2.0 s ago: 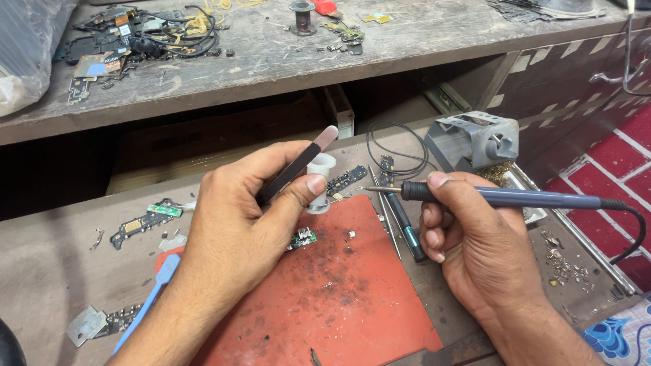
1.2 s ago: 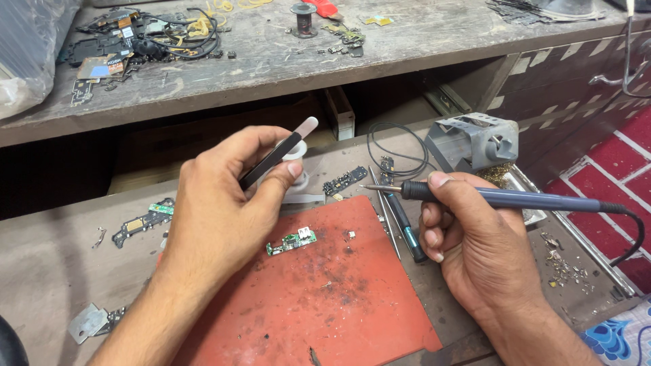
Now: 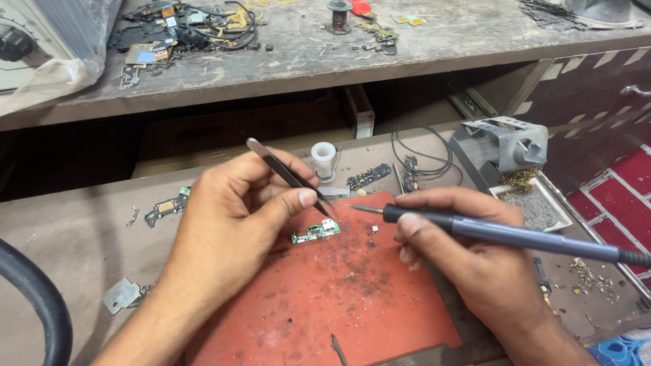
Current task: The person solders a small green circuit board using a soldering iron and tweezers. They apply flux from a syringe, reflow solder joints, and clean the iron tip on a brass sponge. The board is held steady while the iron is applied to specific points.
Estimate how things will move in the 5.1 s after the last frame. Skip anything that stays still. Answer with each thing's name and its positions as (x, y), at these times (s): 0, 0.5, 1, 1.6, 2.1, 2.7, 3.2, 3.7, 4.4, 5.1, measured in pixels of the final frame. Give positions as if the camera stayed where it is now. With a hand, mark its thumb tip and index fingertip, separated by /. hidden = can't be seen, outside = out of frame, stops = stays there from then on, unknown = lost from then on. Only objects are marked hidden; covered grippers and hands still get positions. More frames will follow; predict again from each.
black tweezers with silver end: (291, 177) (291, 188) (285, 187) (281, 186) stops
blue-grey soldering iron: (493, 233) (479, 270) (470, 265) (466, 268) (467, 267) (463, 266) (463, 265) (464, 266) (462, 267) (459, 269)
left hand: (304, 195)/(309, 181) (304, 202)/(301, 198) stops
right hand: (409, 224)/(399, 205) (376, 254)/(375, 235) (373, 252)/(376, 235) (370, 254)/(373, 235) (372, 252)/(375, 233) (369, 253)/(371, 234) (370, 254)/(373, 235) (369, 255)/(373, 238) stops

